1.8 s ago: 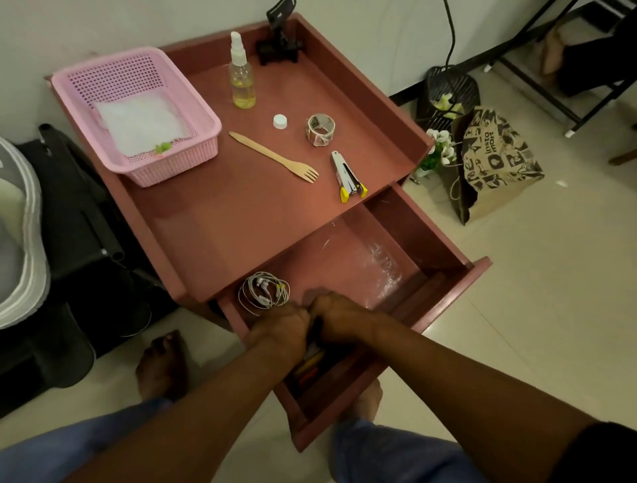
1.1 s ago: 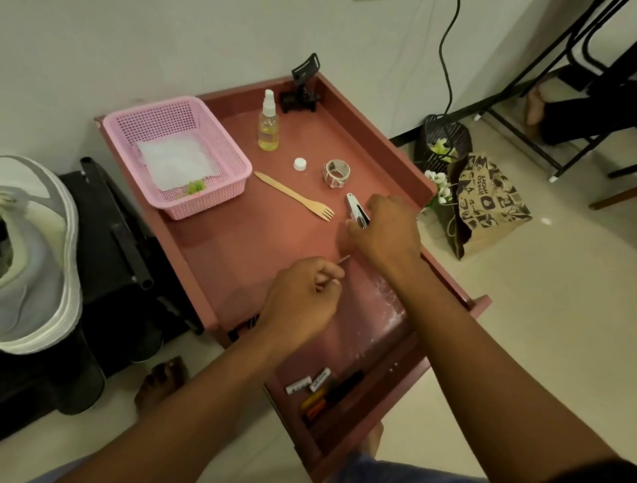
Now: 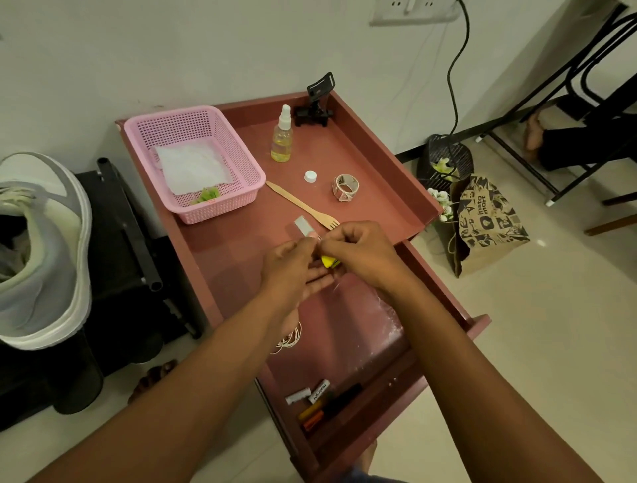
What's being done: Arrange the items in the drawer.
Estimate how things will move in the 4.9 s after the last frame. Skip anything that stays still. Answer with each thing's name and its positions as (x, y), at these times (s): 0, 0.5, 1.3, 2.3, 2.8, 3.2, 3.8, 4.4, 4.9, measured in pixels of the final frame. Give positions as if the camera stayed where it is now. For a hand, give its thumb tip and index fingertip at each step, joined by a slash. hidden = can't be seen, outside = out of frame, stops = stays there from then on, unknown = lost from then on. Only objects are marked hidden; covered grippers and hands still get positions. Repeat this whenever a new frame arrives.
white and yellow stapler: (315, 242) (296, 239) (339, 257) (320, 343) (324, 336) (317, 348) (311, 349) stops
wooden fork: (303, 205) (302, 205) (381, 297) (325, 361) stops
small tape roll: (345, 187) (345, 187) (345, 187) (345, 187) (345, 187) (345, 187) (345, 187) (343, 186) (329, 215)
left hand: (317, 238)/(326, 247) (292, 232)/(300, 243) (339, 251)/(339, 264) (328, 346)/(313, 336) (317, 342)/(307, 332) (310, 385)/(295, 375) (319, 385)/(298, 373) (327, 307)/(346, 308) (311, 234)/(312, 246)
right hand: (322, 247)/(322, 251) (331, 226)/(322, 218) (413, 291)/(405, 296) (341, 337)/(334, 335) (327, 343)/(318, 332) (334, 346)/(321, 339) (339, 336)/(333, 327) (332, 191)/(346, 164) (321, 220)/(325, 198)

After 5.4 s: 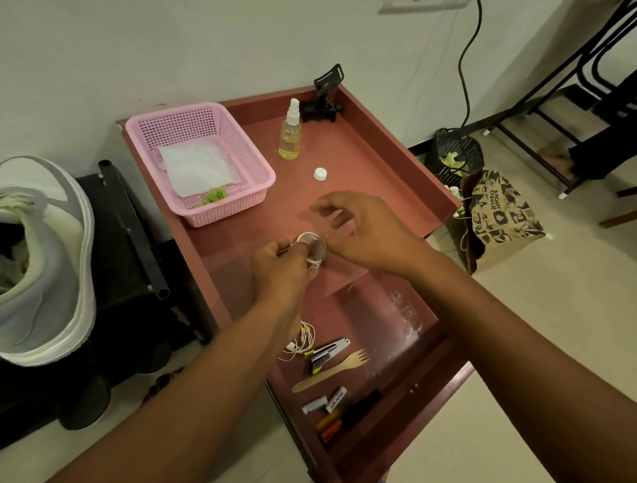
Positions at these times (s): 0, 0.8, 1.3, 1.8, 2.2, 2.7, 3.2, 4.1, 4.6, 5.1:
small tape roll: (310, 250) (315, 248) (357, 338) (345, 368) (344, 337) (372, 329) stops
white bottle cap: (320, 173) (335, 189) (369, 316) (360, 314) (355, 313) (348, 312) stops
small clear spray bottle: (291, 133) (291, 133) (291, 133) (291, 133) (291, 133) (291, 133) (291, 133) (290, 133) (319, 167) (295, 209)
left hand: (307, 246)/(308, 243) (312, 245)/(301, 233) (364, 330)/(356, 333) (341, 363)/(335, 362) (348, 335)/(348, 340) (358, 332)/(358, 323) (390, 318)/(404, 308) (335, 304)/(327, 273) (318, 233)/(295, 189) (313, 222)/(294, 197)
right hand: (326, 239)/(313, 207) (337, 194)/(335, 189) (373, 322)/(371, 316) (348, 321)/(347, 310) (360, 372)/(339, 324) (361, 340)/(365, 318) (378, 330)/(383, 312) (283, 143)/(292, 133) (310, 182)/(317, 164) (315, 196)/(307, 176)

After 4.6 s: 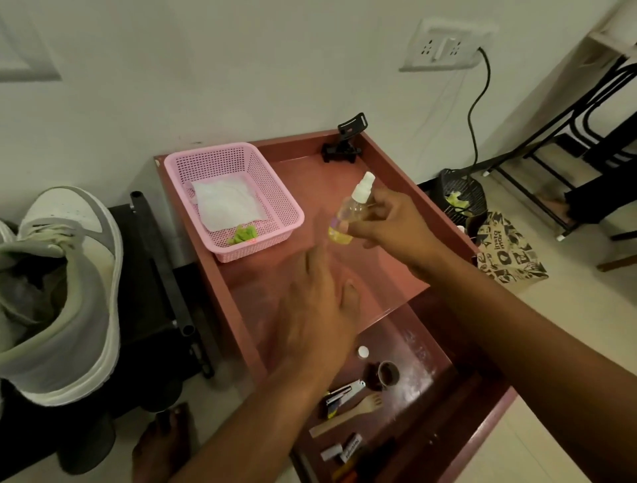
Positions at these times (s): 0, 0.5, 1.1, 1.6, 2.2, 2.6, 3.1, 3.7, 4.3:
small clear spray bottle: (350, 212) (329, 252) (320, 244) (328, 248) (423, 340) (417, 396) (399, 390) (409, 366) (425, 366)
black plastic clip mount: (344, 140) (344, 140) (346, 139) (358, 150) (464, 311) (428, 328) (409, 325) stops
left hand: (352, 279)/(331, 233) (347, 267)/(329, 241) (339, 249)/(317, 219) (351, 262)/(330, 246) (438, 376)/(420, 351) (417, 413)/(413, 392) (397, 409)/(401, 379) (412, 400)/(397, 370) outside/(443, 470)
right hand: (342, 227)/(348, 209) (350, 242)/(342, 221) (345, 147)/(353, 138) (361, 158)/(361, 151) (474, 332)/(469, 323) (432, 344)/(429, 340) (413, 351)/(418, 339) (396, 383)/(398, 368) (418, 372)/(425, 356)

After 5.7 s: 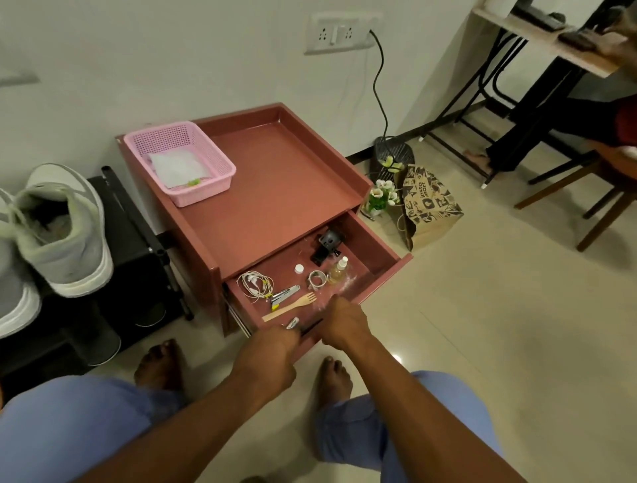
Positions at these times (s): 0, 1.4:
reddish-brown drawer: (318, 284) (307, 240)
left hand: (289, 362)/(294, 343) (269, 267)/(262, 244)
right hand: (318, 336)/(326, 316) (269, 247)/(279, 248)

